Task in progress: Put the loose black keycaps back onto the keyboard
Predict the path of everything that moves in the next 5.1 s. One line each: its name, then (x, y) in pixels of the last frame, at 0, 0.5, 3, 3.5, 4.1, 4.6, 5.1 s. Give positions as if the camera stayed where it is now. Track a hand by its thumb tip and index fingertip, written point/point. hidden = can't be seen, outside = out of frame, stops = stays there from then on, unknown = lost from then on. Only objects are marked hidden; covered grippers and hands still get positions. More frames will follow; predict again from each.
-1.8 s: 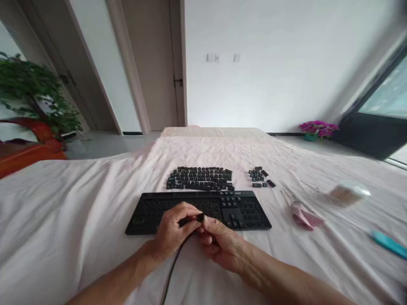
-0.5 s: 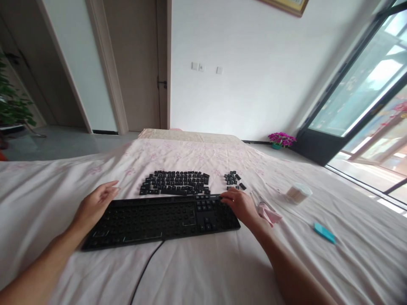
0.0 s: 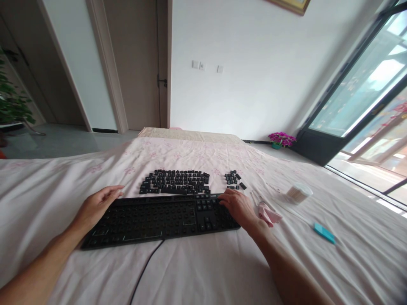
black keycap: hidden hidden (232, 172) (232, 171) (224, 196) (223, 199) (222, 200)
right hand: (221, 200)/(219, 201) (219, 201)/(221, 206) (232, 171)/(232, 170) (232, 170)/(232, 171) (223, 199)/(222, 198) (223, 202)/(222, 201) (222, 202)/(222, 204)

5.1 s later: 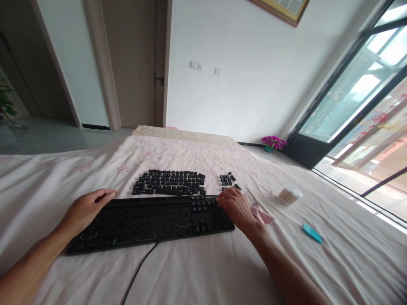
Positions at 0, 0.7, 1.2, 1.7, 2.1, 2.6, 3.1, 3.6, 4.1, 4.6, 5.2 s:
black keycap: hidden hidden hidden (230, 173) (229, 172) (227, 170) (224, 198) (222, 201) (222, 201) (218, 203) (218, 203)
right hand: (218, 203)/(218, 205) (217, 216)/(214, 202) (237, 172)/(235, 170) (231, 172)/(231, 172) (229, 171)/(231, 168) (228, 170)/(227, 169) (226, 199)/(224, 199) (223, 201)/(222, 201) (224, 202)/(225, 207) (232, 214)/(219, 204) (229, 176)/(225, 176)

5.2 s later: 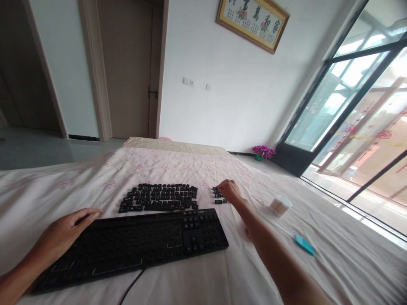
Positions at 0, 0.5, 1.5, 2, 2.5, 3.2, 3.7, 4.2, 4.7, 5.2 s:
black keycap: (215, 189) (214, 188) (203, 220) stops
black keycap: hidden hidden hidden hidden hidden (217, 188) (217, 187) (216, 187) (212, 185) (208, 218)
right hand: (221, 188)/(217, 188) (215, 187)/(215, 187) (203, 223)/(202, 222) (203, 226)/(201, 224) (209, 231)/(199, 223) (225, 188)/(220, 187) (219, 186)/(218, 186) (216, 187)/(217, 187) (213, 185)/(213, 185) (210, 219)/(207, 219)

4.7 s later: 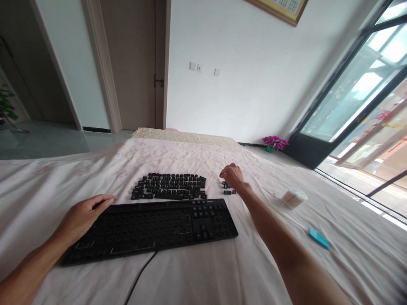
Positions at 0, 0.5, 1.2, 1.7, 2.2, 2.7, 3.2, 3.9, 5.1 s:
black keycap: (221, 176) (217, 208) (217, 211) stops
black keycap: hidden hidden hidden hidden hidden (230, 180) (230, 178) (223, 176) (222, 212)
right hand: (223, 176)/(222, 176) (219, 210)/(217, 210) (218, 214)/(217, 217) (218, 215)/(215, 214) (224, 222)/(212, 214) (238, 187)/(230, 185) (233, 176)/(232, 176) (225, 177)/(224, 176) (233, 220)/(218, 212)

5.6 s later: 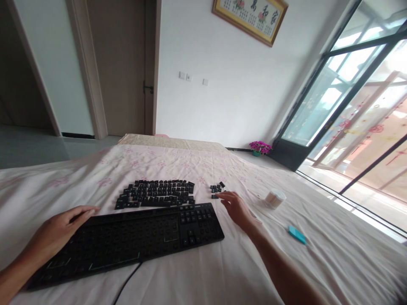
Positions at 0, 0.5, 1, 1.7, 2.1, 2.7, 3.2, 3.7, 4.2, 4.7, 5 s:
black keycap: (222, 184) (222, 184) (223, 183) (215, 210) (216, 214) stops
right hand: (224, 200)/(215, 194) (224, 185)/(220, 182) (224, 187)/(223, 185) (218, 214)/(213, 207) (218, 220)/(213, 213) (217, 219)/(212, 213) (215, 219)/(214, 219) (216, 221)/(213, 218) (216, 219)/(213, 217) stops

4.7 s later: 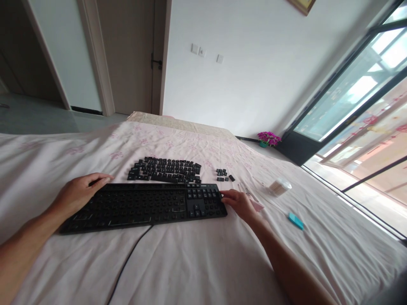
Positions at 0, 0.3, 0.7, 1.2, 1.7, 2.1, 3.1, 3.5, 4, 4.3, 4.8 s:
black keycap: hidden hidden hidden hidden (219, 171) (219, 171) (218, 169) (217, 169) (207, 177) (207, 197) (206, 199)
right hand: (222, 199)/(219, 192) (223, 200)/(220, 194) (222, 199)/(218, 193) (222, 198)/(218, 195) (231, 206)/(218, 196) (233, 210)/(218, 195) (221, 169)/(220, 169) (218, 169)/(218, 169) (209, 178)/(207, 175) (208, 199)/(206, 197) (206, 201)/(206, 202)

